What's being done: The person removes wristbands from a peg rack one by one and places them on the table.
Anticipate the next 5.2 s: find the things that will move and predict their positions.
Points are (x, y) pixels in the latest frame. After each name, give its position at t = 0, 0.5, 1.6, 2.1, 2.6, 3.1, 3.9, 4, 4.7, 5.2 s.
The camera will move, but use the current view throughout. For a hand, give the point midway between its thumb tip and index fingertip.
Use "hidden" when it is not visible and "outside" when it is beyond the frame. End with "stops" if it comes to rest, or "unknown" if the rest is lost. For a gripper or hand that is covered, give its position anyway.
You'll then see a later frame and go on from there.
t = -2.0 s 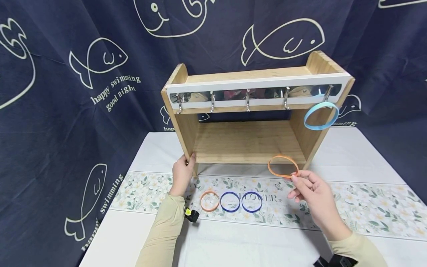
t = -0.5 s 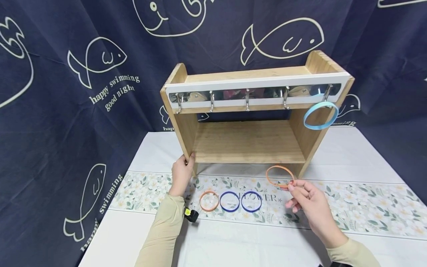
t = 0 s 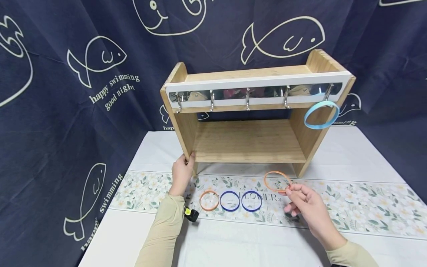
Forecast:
orange wristband: (278, 182) (277, 185) (275, 193) (273, 198) (273, 201) stops
right hand: (291, 192) (290, 195) (288, 201) (285, 205) (284, 210) (288, 209) (293, 193) (294, 191) (294, 180) (303, 166)

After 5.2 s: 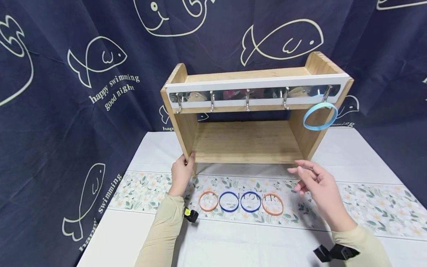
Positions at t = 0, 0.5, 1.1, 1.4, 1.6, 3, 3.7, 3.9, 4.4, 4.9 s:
light blue wristband: (320, 116) (320, 116) (320, 116) (322, 117) (321, 117) (331, 116) (333, 124) (333, 128) (326, 139) (322, 146)
right hand: (302, 167) (313, 149) (320, 134) (322, 132) (325, 132) (338, 130) (339, 137) (338, 142) (336, 154) (332, 160)

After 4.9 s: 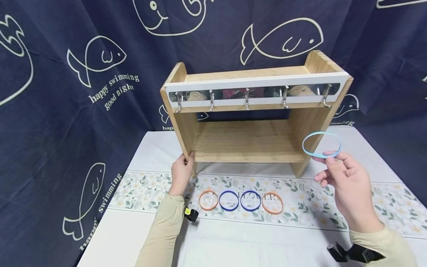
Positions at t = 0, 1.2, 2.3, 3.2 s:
light blue wristband: (322, 145) (316, 159) (309, 173) (301, 191)
right hand: (331, 159) (327, 172) (320, 185) (311, 199)

